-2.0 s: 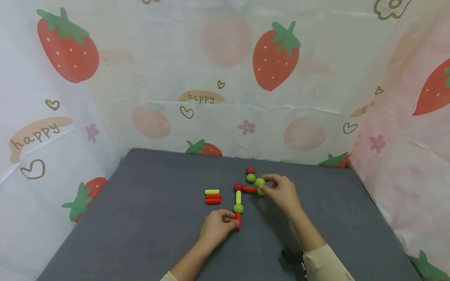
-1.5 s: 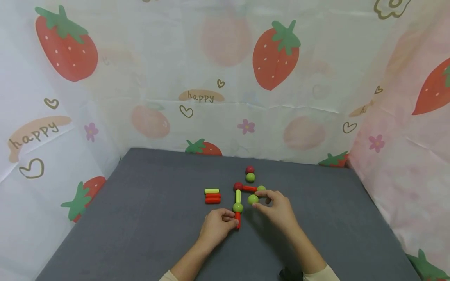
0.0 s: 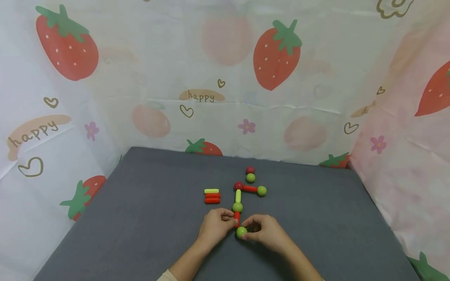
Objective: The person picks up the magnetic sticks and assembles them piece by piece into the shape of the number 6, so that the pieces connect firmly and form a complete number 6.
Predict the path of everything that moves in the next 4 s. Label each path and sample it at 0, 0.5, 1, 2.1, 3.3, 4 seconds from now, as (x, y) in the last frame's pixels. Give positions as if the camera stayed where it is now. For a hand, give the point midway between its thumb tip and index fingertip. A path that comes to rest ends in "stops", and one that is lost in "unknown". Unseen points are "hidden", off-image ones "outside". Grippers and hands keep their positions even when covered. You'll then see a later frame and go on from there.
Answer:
red magnetic stick: (212, 201) (212, 201) (212, 201) (212, 201) (212, 201) (214, 215)
left hand: (233, 213) (234, 213) (236, 212) (215, 196) (209, 197) (210, 211)

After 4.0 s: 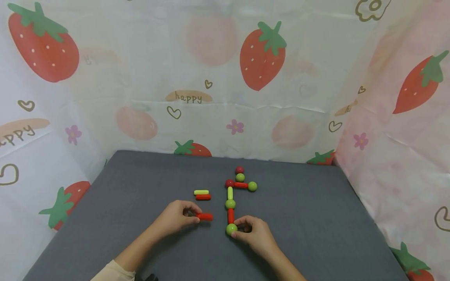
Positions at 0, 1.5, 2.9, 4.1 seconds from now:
red magnetic stick: (205, 217) (231, 245) stops
left hand: (200, 212) (224, 239) (227, 224) (227, 224)
right hand: (229, 223) (229, 223) (229, 223) (233, 235)

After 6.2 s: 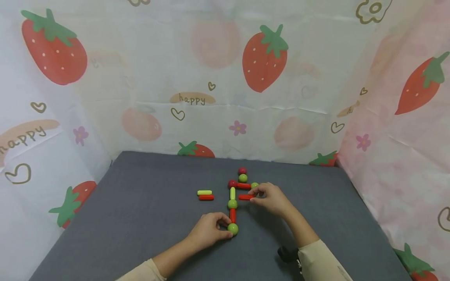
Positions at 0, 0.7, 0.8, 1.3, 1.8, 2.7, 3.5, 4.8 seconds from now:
yellow-green magnetic stick: (205, 192) (205, 192) (205, 192) (205, 192) (205, 192) (205, 192) (203, 192) (211, 183)
right hand: (245, 195) (243, 200) (244, 200) (244, 200) (238, 184) (206, 180) (204, 188) (211, 181)

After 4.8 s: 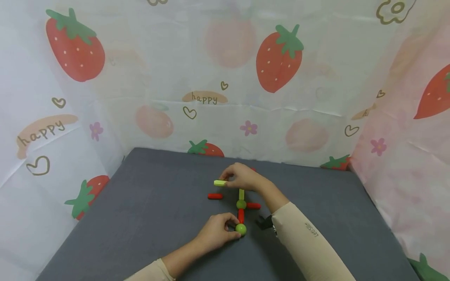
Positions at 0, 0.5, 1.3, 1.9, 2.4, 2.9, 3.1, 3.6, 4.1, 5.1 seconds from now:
yellow-green magnetic stick: (221, 183) (235, 187) (255, 207) (258, 221) (257, 229) stops
left hand: (237, 224) (238, 224) (238, 224) (238, 224) (238, 224) (238, 224) (238, 224) (240, 214) (247, 193) (250, 201)
right hand: (220, 181) (234, 184) (253, 203) (256, 216) (254, 223) stops

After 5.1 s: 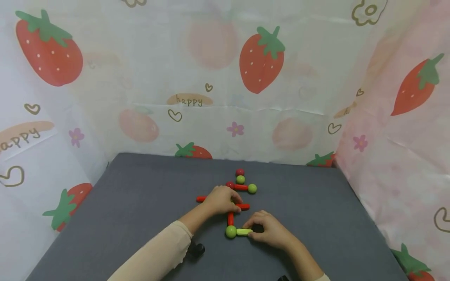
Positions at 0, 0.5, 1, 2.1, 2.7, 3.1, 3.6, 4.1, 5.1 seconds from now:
green magnetic ball: (240, 180) (240, 180) (240, 180) (240, 180) (240, 180) (240, 180) (239, 180) (240, 178) (252, 193)
right hand: (242, 225) (242, 225) (241, 226) (242, 172) (238, 174) (237, 176) (236, 176) (236, 174) (247, 189)

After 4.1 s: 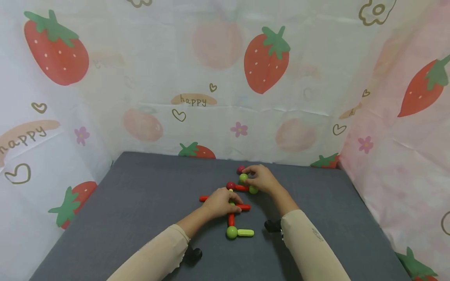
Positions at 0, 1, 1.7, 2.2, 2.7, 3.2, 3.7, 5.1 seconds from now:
green magnetic ball: (243, 178) (255, 194) (255, 206) stops
left hand: (239, 203) (239, 202) (239, 202) (239, 202) (231, 195) (209, 193) (204, 193) (209, 191)
right hand: (239, 175) (250, 190) (251, 200) stops

